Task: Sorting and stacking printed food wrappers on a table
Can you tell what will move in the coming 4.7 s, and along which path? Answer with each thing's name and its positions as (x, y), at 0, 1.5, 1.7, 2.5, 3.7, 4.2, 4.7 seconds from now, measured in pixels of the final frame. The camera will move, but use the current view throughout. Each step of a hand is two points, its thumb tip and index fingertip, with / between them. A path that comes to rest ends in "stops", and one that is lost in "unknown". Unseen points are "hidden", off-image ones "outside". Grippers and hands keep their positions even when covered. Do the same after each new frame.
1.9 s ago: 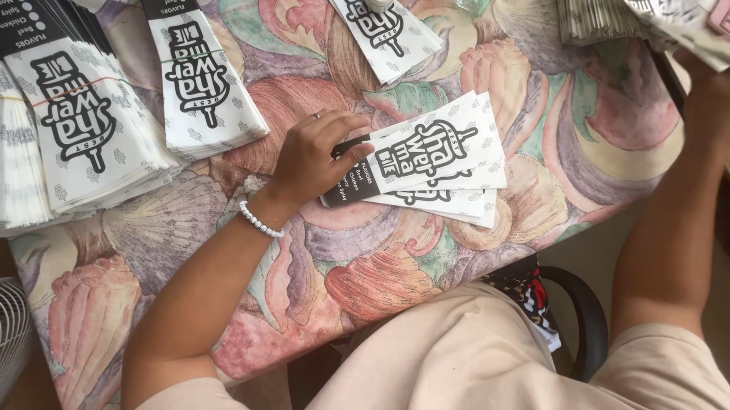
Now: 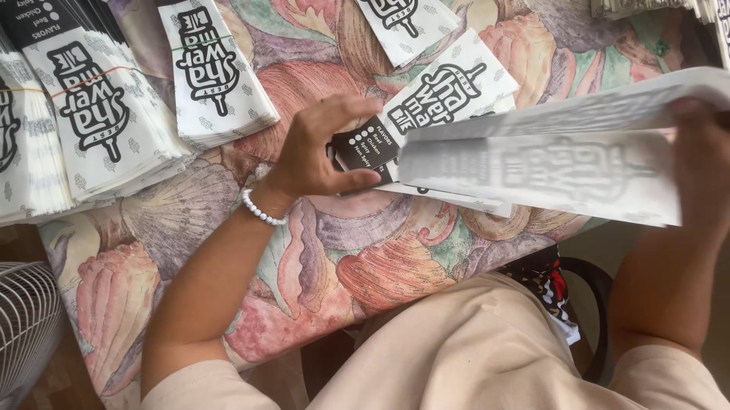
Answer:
printed shawarma wrapper: (553, 154) (441, 182) stops
printed shawarma wrapper: hidden outside (706, 53) (493, 123) (420, 122) hidden hidden
printed shawarma wrapper: hidden hidden hidden hidden (518, 132) (492, 134) (471, 149)
left hand: (379, 174)/(383, 125) (402, 200)/(411, 150) (411, 190)/(411, 117) (400, 143)/(389, 135) (376, 146)/(382, 135) (390, 163)/(383, 139) (400, 163)/(410, 133)
right hand: (675, 98)/(659, 106) outside/(723, 73) (729, 69)/outside (607, 129)/(563, 109) unknown

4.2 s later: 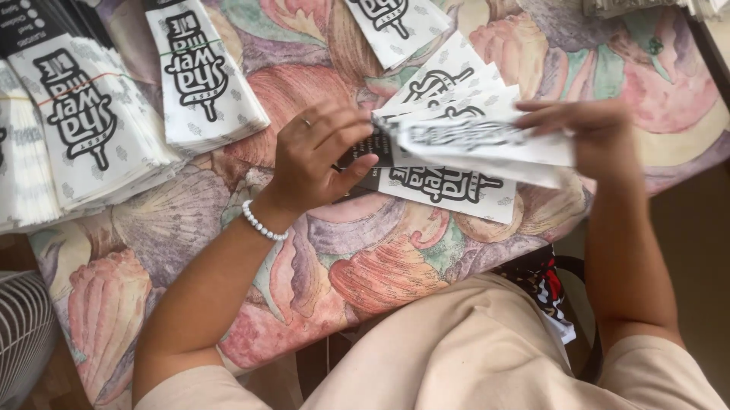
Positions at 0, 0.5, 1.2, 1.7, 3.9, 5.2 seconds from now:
printed shawarma wrapper: (473, 139) (453, 154) (453, 154) hidden hidden hidden
printed shawarma wrapper: hidden hidden outside (473, 174) hidden hidden
left hand: (378, 166)/(371, 142) (391, 165)/(401, 135) (392, 176)/(394, 157) (390, 188)/(393, 154) (372, 164)/(378, 152) (413, 199)/(405, 132)
right hand: (575, 131)/(554, 130) (691, 40)/outside outside (565, 144)/(586, 117) unknown

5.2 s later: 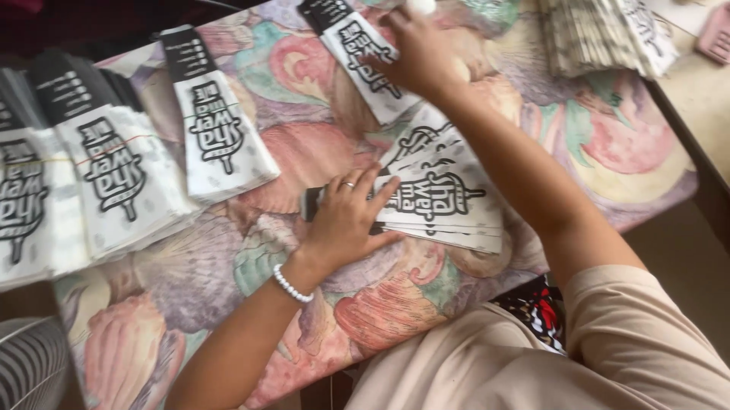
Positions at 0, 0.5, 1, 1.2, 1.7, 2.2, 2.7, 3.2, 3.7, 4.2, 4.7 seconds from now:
stack of printed shawarma wrappers: (420, 196) (420, 196) (420, 196) (420, 196) (425, 207) (418, 196) (425, 189) (416, 175) (408, 174) (412, 185) (442, 116)
small bunch of printed shawarma wrappers: (360, 55) (366, 54) (404, 89) (406, 163) (439, 264) (436, 267) (428, 206) hidden hidden hidden hidden
left hand: (408, 239)/(399, 179) (402, 237)/(384, 163) (399, 231)/(369, 160) (426, 251)/(385, 204) (435, 318)/(424, 197) (441, 312)/(425, 233) (395, 248)/(420, 164) (391, 223)/(393, 131) (385, 224)/(389, 131) (376, 224)/(384, 144) (461, 176)/(348, 97)
right hand: (368, 49)/(382, 26) (378, 64)/(382, 39) (440, 80)/(446, 66) (424, 142)/(400, 131) (435, 243)/(397, 178) (463, 271)/(416, 217) (440, 232)/(419, 174) (438, 235)/(392, 137) (426, 220)/(382, 149) (397, 197)/(389, 167) (443, 102)/(451, 84)

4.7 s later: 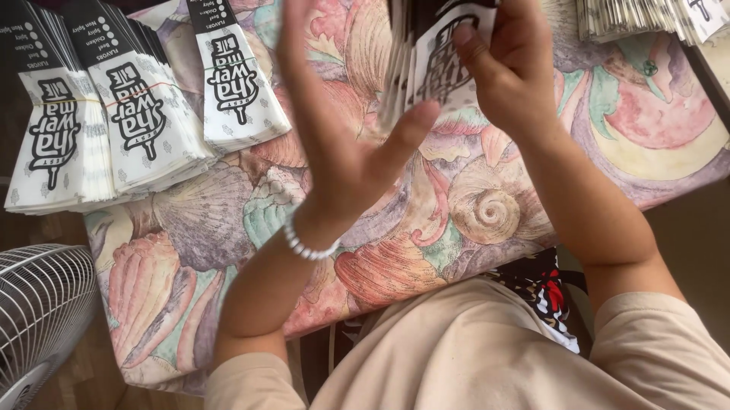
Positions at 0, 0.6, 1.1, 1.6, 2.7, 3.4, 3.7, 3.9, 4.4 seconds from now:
stack of printed shawarma wrappers: (439, 57) (430, 65) (441, 56) (428, 48) (361, 137) (358, 133) stops
left hand: (446, 109)/(328, 10) (444, 91)/(384, 27) (448, 85)/(409, 59) (446, 84)/(405, 57) (362, 142)/(356, 133) (360, 145)/(351, 133) (361, 146)/(353, 132) (360, 146)/(353, 133) (360, 145)/(353, 138)
right hand: (441, 43)/(450, 22) (459, 78)/(478, 4) (459, 93)/(447, 49) (558, 44)/outside (405, 117)/(405, 124) (406, 115)/(406, 83) (403, 103)/(410, 59) (413, 98)/(414, 65) (412, 125)/(412, 83)

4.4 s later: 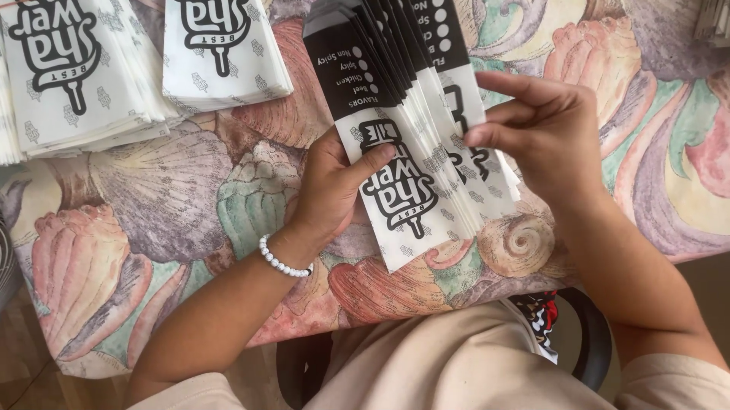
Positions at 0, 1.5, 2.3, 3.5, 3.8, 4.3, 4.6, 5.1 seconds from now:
left hand: (391, 151)/(381, 136) (394, 151)/(378, 126) (394, 152)/(379, 136) (394, 152)/(381, 129) (396, 152)/(376, 117) (396, 153)/(380, 130) (392, 149)/(377, 122) (396, 150)/(384, 122)
right hand: (468, 138)/(478, 74) (450, 141)/(456, 81) (475, 113)/(497, 64) (477, 118)/(498, 67) (457, 133)/(468, 76) (469, 102)/(505, 44) (463, 109)/(486, 61) (462, 139)/(477, 83)

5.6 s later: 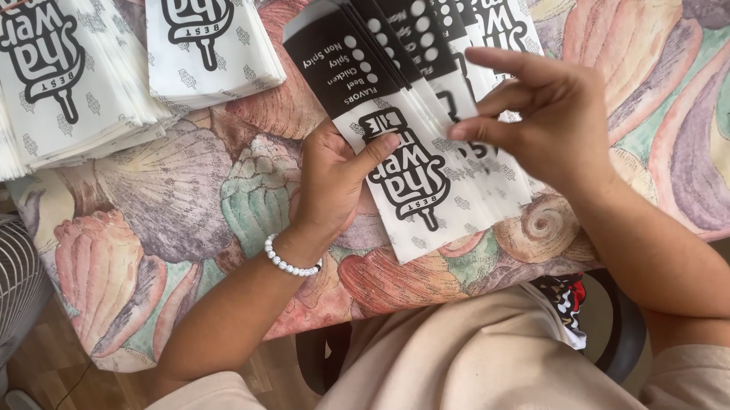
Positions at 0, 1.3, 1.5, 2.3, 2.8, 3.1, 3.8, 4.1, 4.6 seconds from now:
stack of printed shawarma wrappers: (392, 128) (386, 130) (385, 131) (385, 133) (385, 134) (379, 129) (452, 144) (455, 130) (464, 130)
left hand: (397, 139)/(385, 120) (390, 133)/(379, 115) (390, 137)/(374, 136) (390, 138)/(375, 116) (391, 134)/(382, 124) (388, 133)/(374, 104) (455, 145)/(379, 47) (408, 203)/(536, 79) (395, 150)/(494, 36)
right hand: (449, 132)/(465, 53) (480, 88)/(508, 21) (460, 75)/outside (437, 125)/(456, 59) (433, 143)/(457, 52) (499, 56)/(531, 5) (491, 83)/(511, 5) (460, 284)/(570, 184) (490, 253)/(488, 228)

